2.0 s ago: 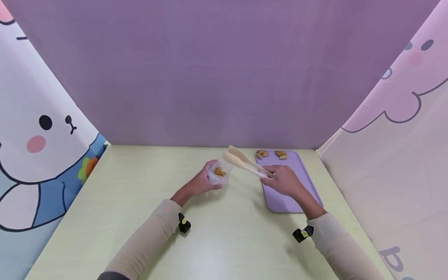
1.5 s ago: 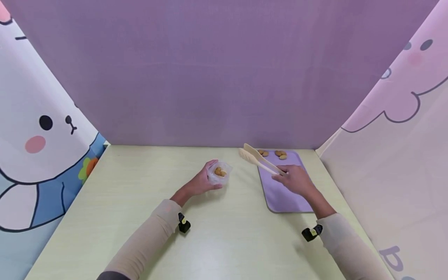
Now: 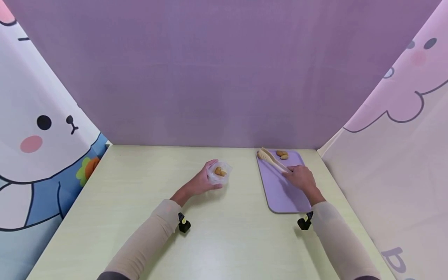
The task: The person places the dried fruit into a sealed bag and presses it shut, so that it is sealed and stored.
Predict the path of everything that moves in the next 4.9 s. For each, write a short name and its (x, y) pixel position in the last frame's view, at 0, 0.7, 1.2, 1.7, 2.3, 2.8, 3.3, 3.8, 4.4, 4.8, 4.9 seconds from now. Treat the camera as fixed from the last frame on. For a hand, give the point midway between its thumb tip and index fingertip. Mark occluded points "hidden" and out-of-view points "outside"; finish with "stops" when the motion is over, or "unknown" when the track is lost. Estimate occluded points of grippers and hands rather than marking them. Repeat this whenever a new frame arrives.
wooden tongs: (274, 161) (274, 163) (274, 163) (276, 163) (275, 165) (270, 166) (263, 165) (254, 166) (246, 168) stops
brown dried fruit piece: hidden hidden hidden hidden (262, 156) (255, 156) (246, 156) (236, 157) (228, 159) (223, 169) (223, 169)
right hand: (283, 171) (283, 171) (284, 171) (286, 172) (286, 175) (282, 175) (276, 176) (270, 177) (263, 178) stops

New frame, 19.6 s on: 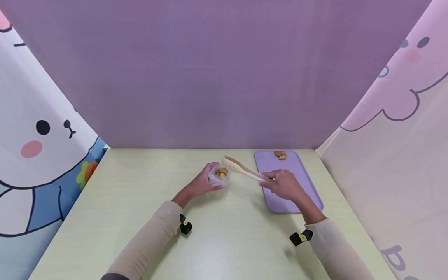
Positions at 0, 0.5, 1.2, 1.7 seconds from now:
brown dried fruit piece: (227, 159) (221, 162) (222, 173) hidden

